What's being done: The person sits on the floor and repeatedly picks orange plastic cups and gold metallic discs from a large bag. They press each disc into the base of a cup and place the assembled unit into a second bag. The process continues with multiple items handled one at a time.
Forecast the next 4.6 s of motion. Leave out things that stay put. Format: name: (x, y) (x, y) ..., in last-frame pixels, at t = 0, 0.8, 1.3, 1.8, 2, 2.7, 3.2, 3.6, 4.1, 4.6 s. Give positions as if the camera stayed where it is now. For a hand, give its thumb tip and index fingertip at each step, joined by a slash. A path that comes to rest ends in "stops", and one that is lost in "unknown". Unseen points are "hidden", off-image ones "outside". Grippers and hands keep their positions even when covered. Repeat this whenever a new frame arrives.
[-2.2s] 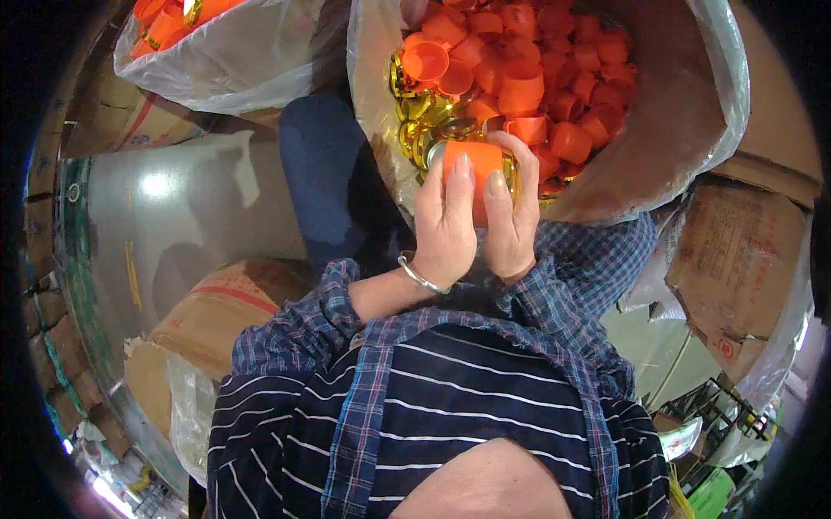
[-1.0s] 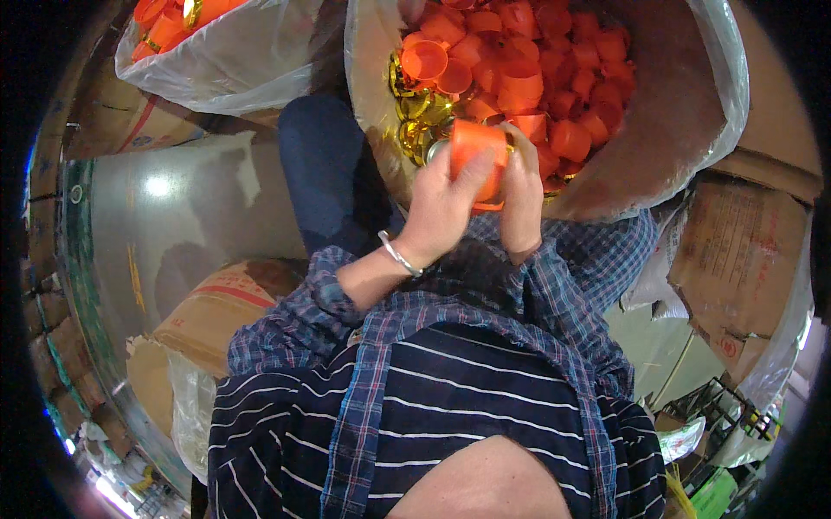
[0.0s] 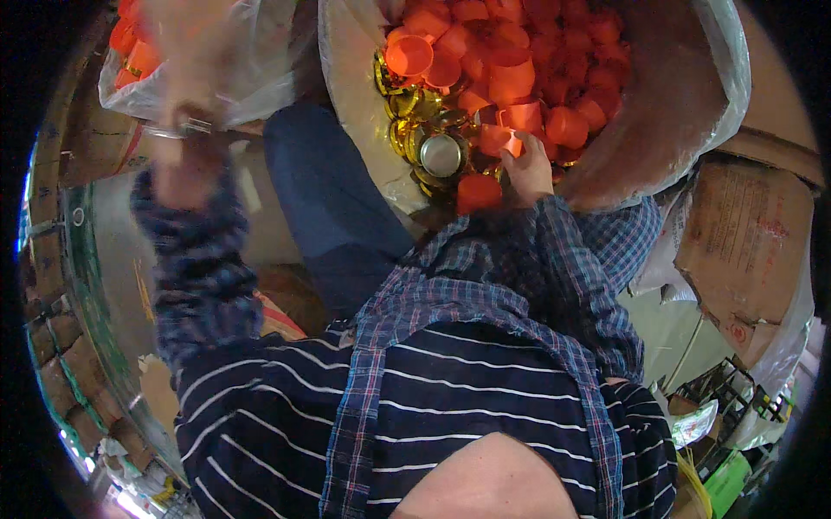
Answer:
orange plastic cup: (497, 140) (453, 150) (459, 166) (468, 192) (469, 188) (480, 151) (488, 157) (475, 147) (444, 170) hidden
gold metallic disc: hidden hidden (502, 157) (498, 185) (505, 184) (516, 155) (511, 152) (506, 150) (469, 177) hidden
right hand: (504, 150)/(518, 137) (494, 161)/(508, 166) (522, 151)/(516, 135) (480, 195)/(501, 139) (489, 194)/(508, 135) (515, 142)/(501, 123) (532, 137)/(499, 125) (496, 145)/(498, 115) (447, 194)/(483, 135) (517, 167)/(519, 157)

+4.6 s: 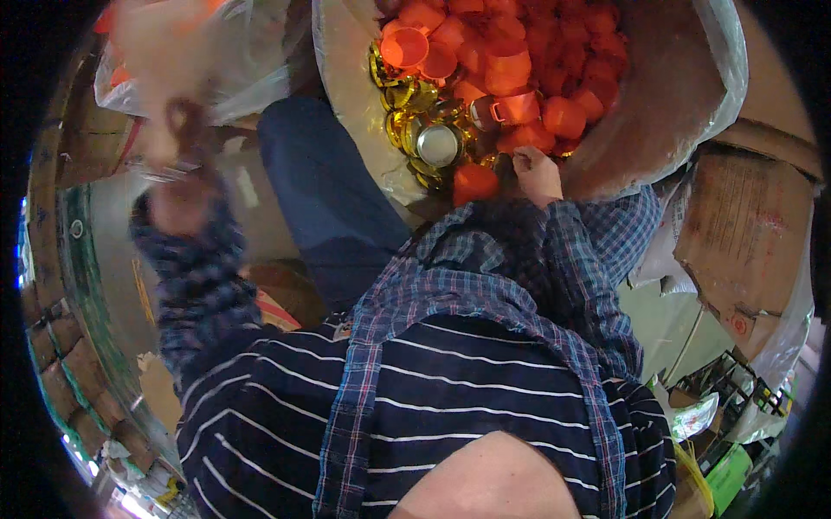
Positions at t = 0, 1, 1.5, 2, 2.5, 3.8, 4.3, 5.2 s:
orange plastic cup: (475, 184) (493, 132) (470, 158) (468, 166) (481, 152) (496, 175) (496, 181) (480, 155)
gold metallic disc: hidden (502, 180) (540, 152) (495, 165) (517, 154) (527, 197) (523, 200) (508, 157)
right hand: (515, 158)/(517, 148) (522, 160)/(511, 156) (542, 146)/(552, 141) (479, 184)/(500, 125) (519, 144)/(503, 122) (534, 139)/(501, 138) (543, 131)/(496, 137) (503, 141)/(500, 119)

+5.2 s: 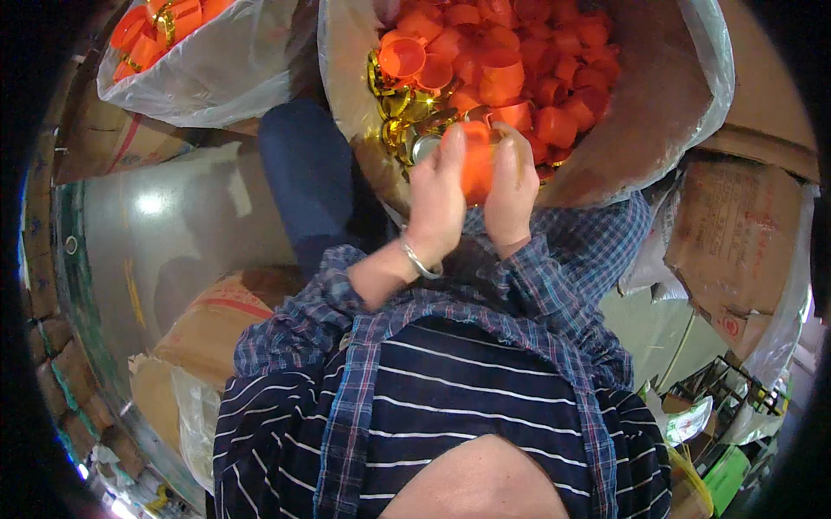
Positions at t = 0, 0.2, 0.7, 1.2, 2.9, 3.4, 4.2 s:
orange plastic cup: (475, 162) (459, 165) (472, 150) (471, 150) hidden hidden hidden
gold metallic disc: (503, 163) (481, 161) (501, 148) hidden hidden hidden hidden
orange plastic cup: (501, 77) (501, 77) (501, 77) (501, 77) (496, 80) (476, 141) (483, 160)
gold metallic disc: hidden hidden hidden hidden (477, 159) (509, 156) (521, 165)
left hand: (459, 129)/(479, 138) (441, 121)/(464, 124) (457, 129)/(475, 127) (466, 134)/(478, 131) (496, 80)/(486, 75) (450, 101)/(469, 99) (474, 143)/(486, 153)
right hand: (498, 148)/(495, 128) (482, 154)/(490, 124) (487, 144)/(496, 120) (503, 131)/(491, 120) (476, 161)/(484, 151) (520, 145)/(522, 112) (493, 168)/(515, 126)

